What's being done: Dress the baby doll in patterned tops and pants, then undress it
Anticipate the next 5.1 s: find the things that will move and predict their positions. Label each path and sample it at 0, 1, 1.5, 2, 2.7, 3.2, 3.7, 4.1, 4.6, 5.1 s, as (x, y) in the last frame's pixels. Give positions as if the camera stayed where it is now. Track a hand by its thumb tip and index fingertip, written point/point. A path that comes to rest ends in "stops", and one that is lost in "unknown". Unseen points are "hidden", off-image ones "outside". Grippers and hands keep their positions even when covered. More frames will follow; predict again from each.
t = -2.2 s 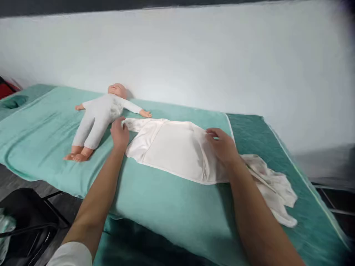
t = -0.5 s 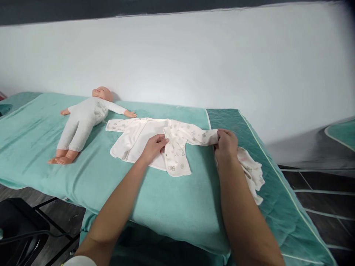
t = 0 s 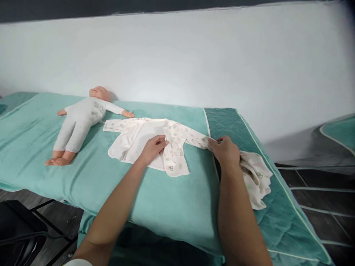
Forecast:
baby doll with white cloth body: (84, 115) (84, 115) (84, 115) (84, 115) (84, 115) (88, 117) (127, 119) (157, 137) (162, 135) (163, 138)
white patterned baby top: (152, 142) (152, 142) (152, 143) (156, 144) (164, 148) (164, 148) (164, 148) (164, 148) (157, 147) (151, 146)
left hand: (170, 142)/(169, 139) (176, 144)/(177, 141) (181, 168)/(174, 157) (192, 181)/(199, 175) (75, 141)/(75, 134) (73, 117)/(83, 123) (110, 121)/(118, 122) (145, 137)/(148, 138) (138, 136)/(140, 136) (126, 127)/(126, 128)
right hand: (208, 140)/(215, 141) (178, 142)/(177, 133) (174, 137)/(175, 133) (186, 129)/(186, 128) (141, 121)/(143, 116) (95, 99)/(106, 99) (136, 92)/(145, 92) (164, 111)/(172, 107) (128, 129)/(130, 123) (126, 125)/(133, 122)

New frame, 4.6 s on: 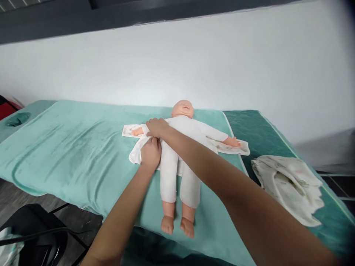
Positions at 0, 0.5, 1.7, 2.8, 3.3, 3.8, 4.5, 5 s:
baby doll with white cloth body: (183, 139) (187, 142) (185, 144) (174, 142) (175, 141) (170, 134) (169, 136) (167, 135)
white patterned baby top: (175, 151) (167, 151) (167, 150) (179, 148) (176, 147) (184, 149) (181, 150) (181, 145)
left hand: (159, 140)/(160, 141) (145, 131)/(145, 132) (145, 131)/(143, 132) (168, 118)/(165, 123) (170, 122)/(172, 121) (211, 133)/(216, 124) (202, 127)/(209, 125) (199, 130)/(201, 132)
right hand: (147, 133)/(148, 128) (147, 129)/(153, 126) (169, 123)/(168, 119) (188, 135)/(191, 125) (188, 136)/(191, 126) (191, 141)/(191, 128) (205, 142)/(213, 148) unknown

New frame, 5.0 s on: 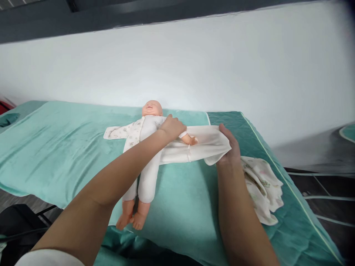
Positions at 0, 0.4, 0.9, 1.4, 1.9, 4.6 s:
white patterned baby top: (162, 146) (158, 141) (154, 142) (151, 142) (152, 142) (160, 138)

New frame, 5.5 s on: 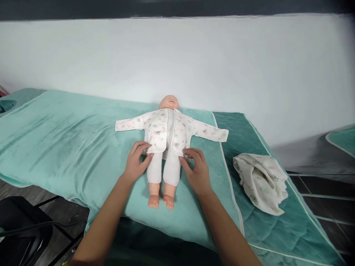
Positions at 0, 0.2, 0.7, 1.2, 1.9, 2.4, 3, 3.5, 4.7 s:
white patterned baby pants: (261, 181) (261, 181) (261, 181) (261, 181) (261, 181) (261, 181) (249, 177) hidden hidden
left hand: (152, 154)/(152, 145) (155, 153)/(156, 143) (136, 146)/(131, 139) (139, 150)/(140, 144) (138, 151)/(140, 144) (135, 157)/(138, 152) (171, 206)/(175, 195) (171, 200)/(173, 184) unknown
right hand: (182, 157)/(183, 151) (184, 152)/(184, 151) (187, 154)/(197, 143) (194, 156)/(194, 148) unknown

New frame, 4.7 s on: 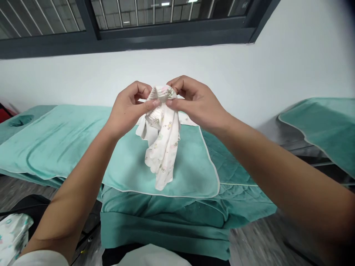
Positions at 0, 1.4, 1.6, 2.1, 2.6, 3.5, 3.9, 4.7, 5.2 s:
white patterned baby pants: (164, 135) (168, 146) (166, 148) (165, 150) (162, 142) (159, 143) (160, 141) (161, 144) (163, 158)
left hand: (161, 103)/(148, 101) (173, 116)/(165, 117) (174, 126)/(171, 125) (173, 125)/(172, 125) (167, 123)/(168, 128) (157, 122)/(162, 123) (165, 137)/(170, 137) (167, 129)/(165, 139) (172, 152)/(168, 153)
right hand: (163, 103)/(169, 99) (168, 121)/(170, 128) (171, 112)/(169, 121) (169, 121)/(166, 123) (164, 123)/(158, 123) (162, 128)/(158, 126) (171, 119)/(163, 120) (167, 136)/(160, 137) (171, 149)/(167, 150)

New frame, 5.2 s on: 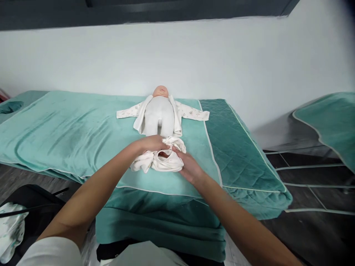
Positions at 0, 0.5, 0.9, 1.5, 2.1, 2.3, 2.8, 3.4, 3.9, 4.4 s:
white patterned baby pants: (161, 157) (161, 161) (163, 156) (162, 143) (159, 137) stops
left hand: (172, 150)/(167, 151) (173, 155)/(171, 155) (169, 151)/(170, 147) (165, 130)/(164, 129) (162, 117)/(160, 119) (163, 118)/(162, 121) (158, 119)/(160, 121) (161, 117)/(157, 121) (160, 114)/(160, 122) (156, 117)/(159, 120)
right hand: (171, 147)/(166, 147) (170, 154)/(169, 150) (176, 148)/(177, 147) (178, 134)/(177, 133) (158, 128)/(160, 129) (162, 118)/(165, 121) (164, 123)/(167, 121) (161, 128)/(159, 130) (159, 128)/(158, 126) (158, 133)/(153, 126)

